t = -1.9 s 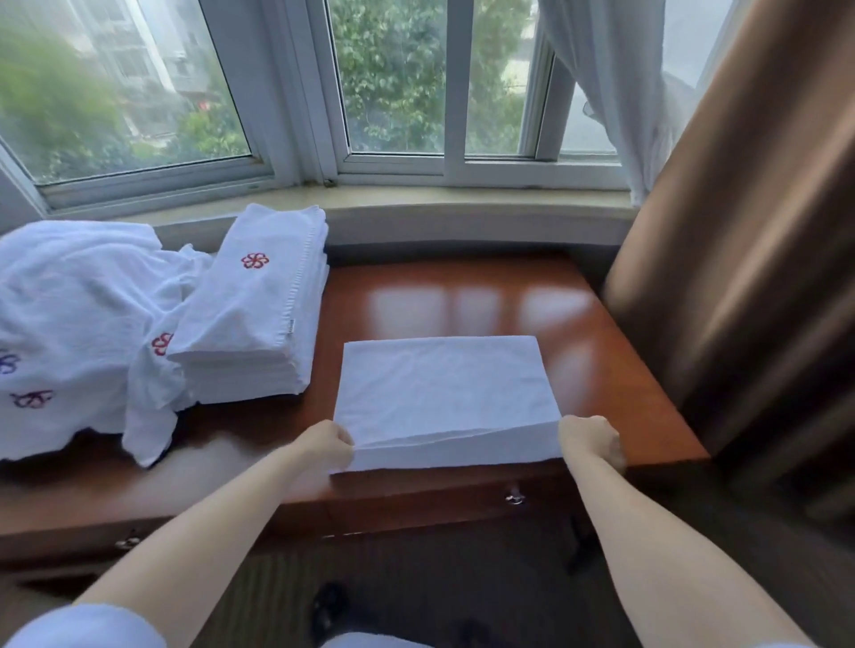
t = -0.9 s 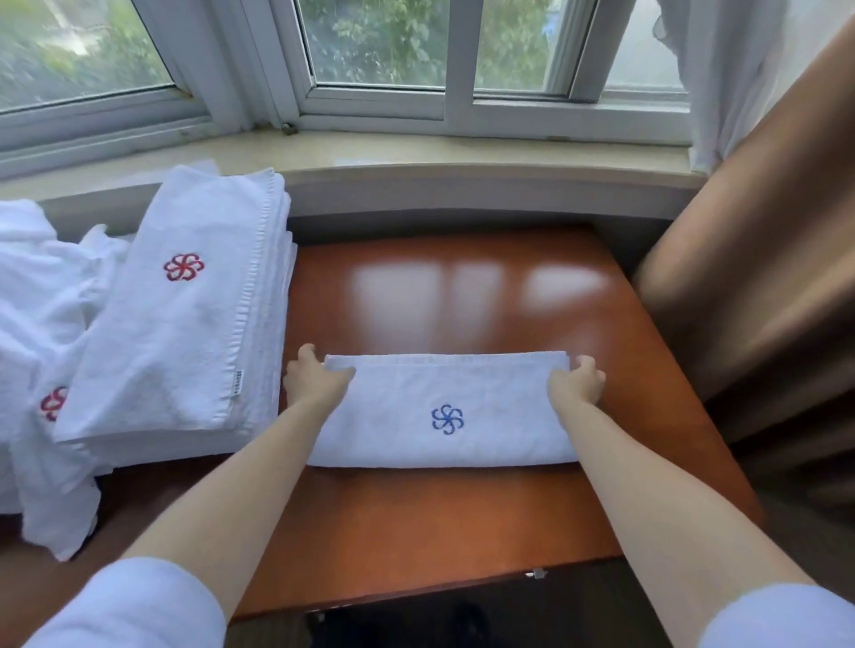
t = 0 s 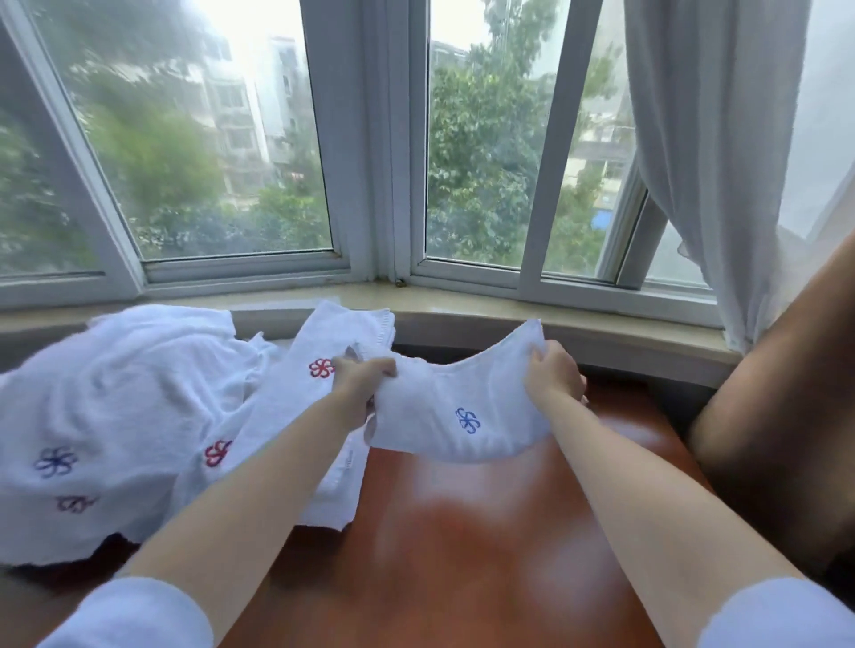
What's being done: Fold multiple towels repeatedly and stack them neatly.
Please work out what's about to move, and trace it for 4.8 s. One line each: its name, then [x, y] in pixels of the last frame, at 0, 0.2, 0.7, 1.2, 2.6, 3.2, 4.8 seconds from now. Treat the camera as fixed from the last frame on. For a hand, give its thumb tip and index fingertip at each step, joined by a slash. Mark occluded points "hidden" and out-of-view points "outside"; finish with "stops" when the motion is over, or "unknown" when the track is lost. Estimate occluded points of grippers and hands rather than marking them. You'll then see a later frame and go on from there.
white towel with blue flower emblem: [461, 408] [410, 378] [323, 364] [326, 391] [316, 375] stops
left hand: [395, 368]/[371, 360] [326, 348]/[323, 345] [244, 402]/[266, 397] [271, 373]/[269, 386] [157, 429]/[167, 439] [46, 366]/[45, 347] unknown
right hand: [538, 346]/[535, 358] [479, 296]/[481, 308] [355, 251]/[353, 255] [340, 335]/[361, 317] [266, 421]/[273, 405] [123, 364]/[139, 352] unknown

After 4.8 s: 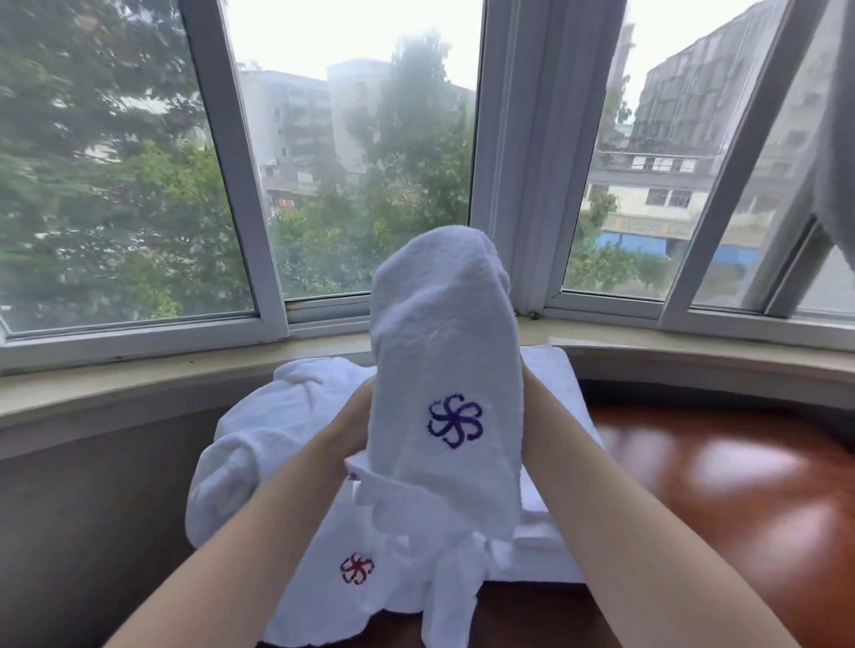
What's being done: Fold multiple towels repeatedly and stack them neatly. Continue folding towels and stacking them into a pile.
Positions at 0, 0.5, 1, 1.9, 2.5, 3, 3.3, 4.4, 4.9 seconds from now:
white towel with purple flower emblem: hidden hidden [803, 387] [718, 542] [751, 617] [729, 627] [736, 632] [844, 491] [747, 554]

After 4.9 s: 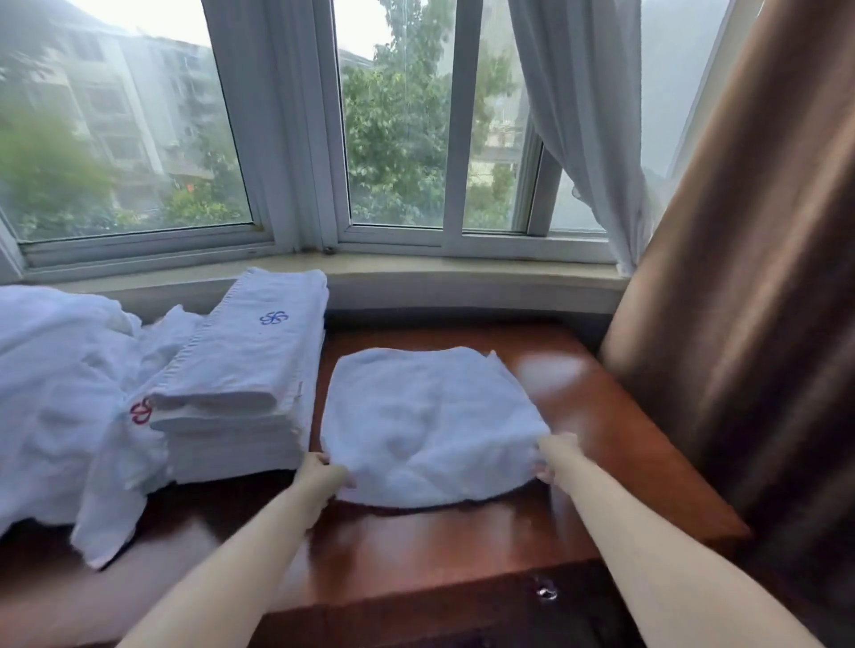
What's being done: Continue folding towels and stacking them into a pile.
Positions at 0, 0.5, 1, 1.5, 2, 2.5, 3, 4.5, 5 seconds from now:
white towel with purple flower emblem: [430, 425] [441, 433] [444, 463] [453, 478] [452, 484] [452, 490] [447, 490] [442, 491] [437, 477]
left hand: [362, 484]/[343, 467] [381, 466]/[367, 458] [340, 484]/[332, 478] [333, 537]/[339, 509] [334, 532]/[316, 537] [308, 535]/[298, 548] [351, 472]/[337, 455] [341, 394]/[327, 403] [351, 389]/[350, 397]
right hand: [536, 450]/[535, 444] [524, 425]/[527, 425] [609, 507]/[611, 520] [618, 525]/[618, 521] [620, 523]/[617, 521] [623, 542]/[628, 538] [550, 465]/[562, 450] [523, 395]/[520, 396] [501, 363]/[512, 376]

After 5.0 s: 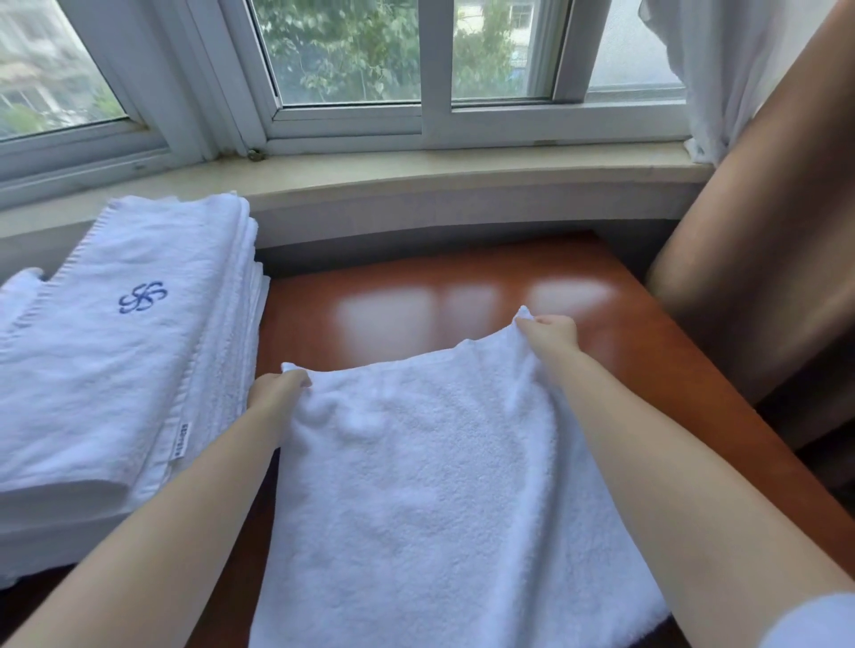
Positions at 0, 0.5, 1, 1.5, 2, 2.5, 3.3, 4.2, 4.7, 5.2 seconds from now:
white towel with purple flower emblem: [434, 494] [459, 478] [467, 522] [463, 523] [464, 547] [478, 477] [485, 475] outside [482, 548] [452, 470]
left hand: [303, 378]/[304, 386] [297, 350]/[277, 345] [331, 507]/[343, 479] [331, 519]/[303, 542] [203, 464]/[202, 471] outside/[32, 296] [177, 339]/[151, 358] outside [254, 376]/[263, 361] [279, 417]/[279, 401]
right hand: [518, 317]/[536, 341] [647, 248]/[627, 292] [586, 433]/[573, 464] [583, 435]/[569, 458] [705, 327]/[676, 331] outside outside outside [714, 334]/[701, 310] [645, 393]/[650, 364]

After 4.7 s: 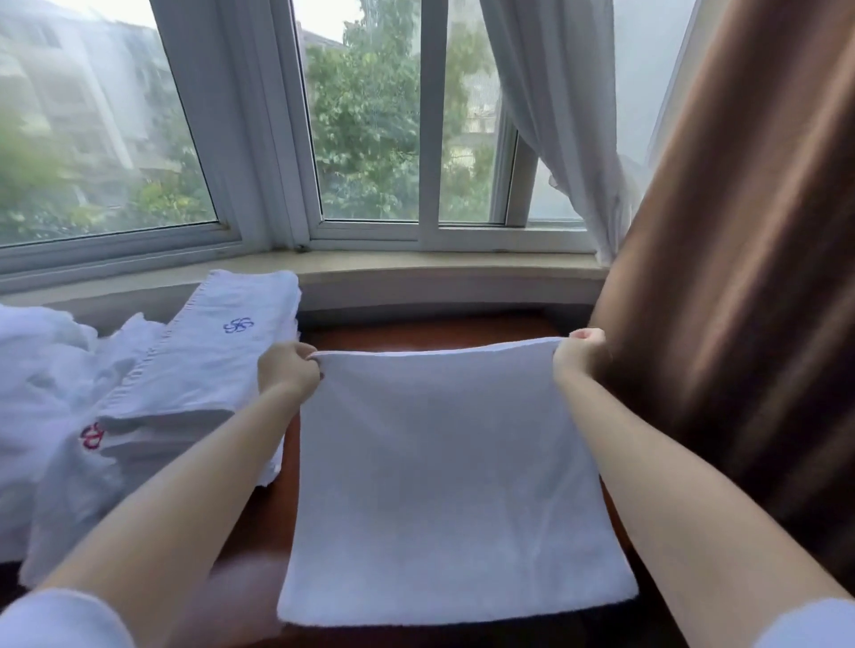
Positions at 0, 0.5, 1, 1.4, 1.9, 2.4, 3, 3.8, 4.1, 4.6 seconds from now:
white towel with purple flower emblem: [448, 481] [430, 443] [429, 461] [431, 471] [431, 473] [431, 473] [432, 477] [437, 474] [435, 472] [435, 466]
left hand: [313, 366]/[317, 359] [319, 402]/[318, 395] [293, 479]/[291, 460] [301, 504]/[287, 487] [339, 489]/[346, 461] [371, 500]/[354, 463] [377, 442]/[376, 420] [357, 455]/[347, 426] stops
right hand: [578, 348]/[572, 337] [553, 394]/[557, 377] [572, 454]/[577, 433] [574, 506]/[585, 484] [518, 478]/[519, 450] [479, 488]/[494, 458] [433, 444]/[430, 419] [484, 441]/[498, 416] [510, 437]/[535, 417] [506, 430]/[528, 409]

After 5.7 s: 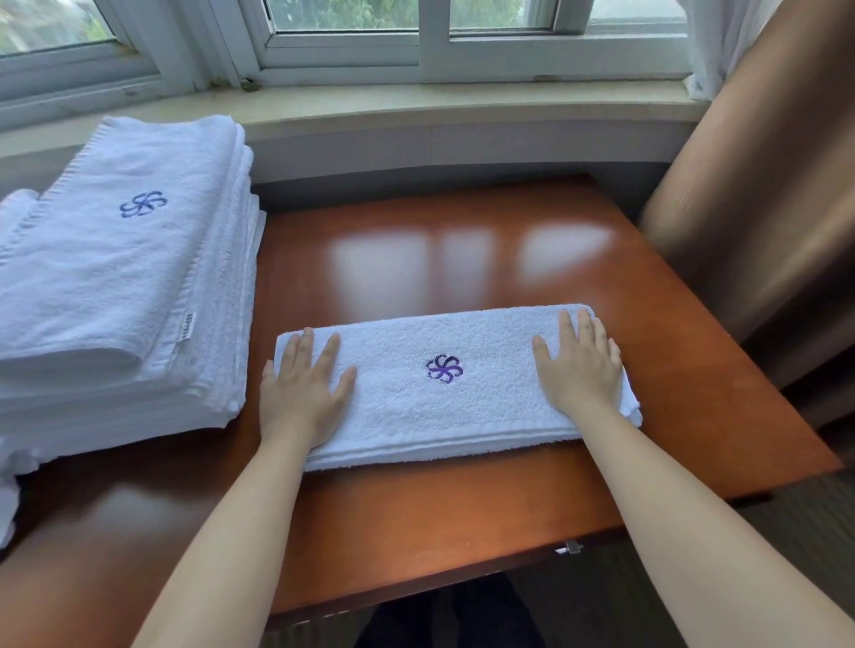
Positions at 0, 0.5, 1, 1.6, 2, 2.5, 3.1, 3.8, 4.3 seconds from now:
white towel with purple flower emblem: [448, 383] [445, 383] [435, 394] [296, 270] [130, 157] outside [156, 231] [117, 218] [39, 196]
left hand: [348, 365]/[330, 329] [319, 372]/[272, 369] [322, 332]/[314, 324] [75, 192]/[96, 201] outside outside [52, 144]/[69, 172] [36, 206]/[23, 221] outside
right hand: [541, 337]/[568, 309] [558, 348]/[617, 339] [577, 343]/[586, 315] [461, 113]/[479, 90] outside outside [220, 120]/[241, 114] [166, 178]/[201, 152] [110, 267]/[161, 230]

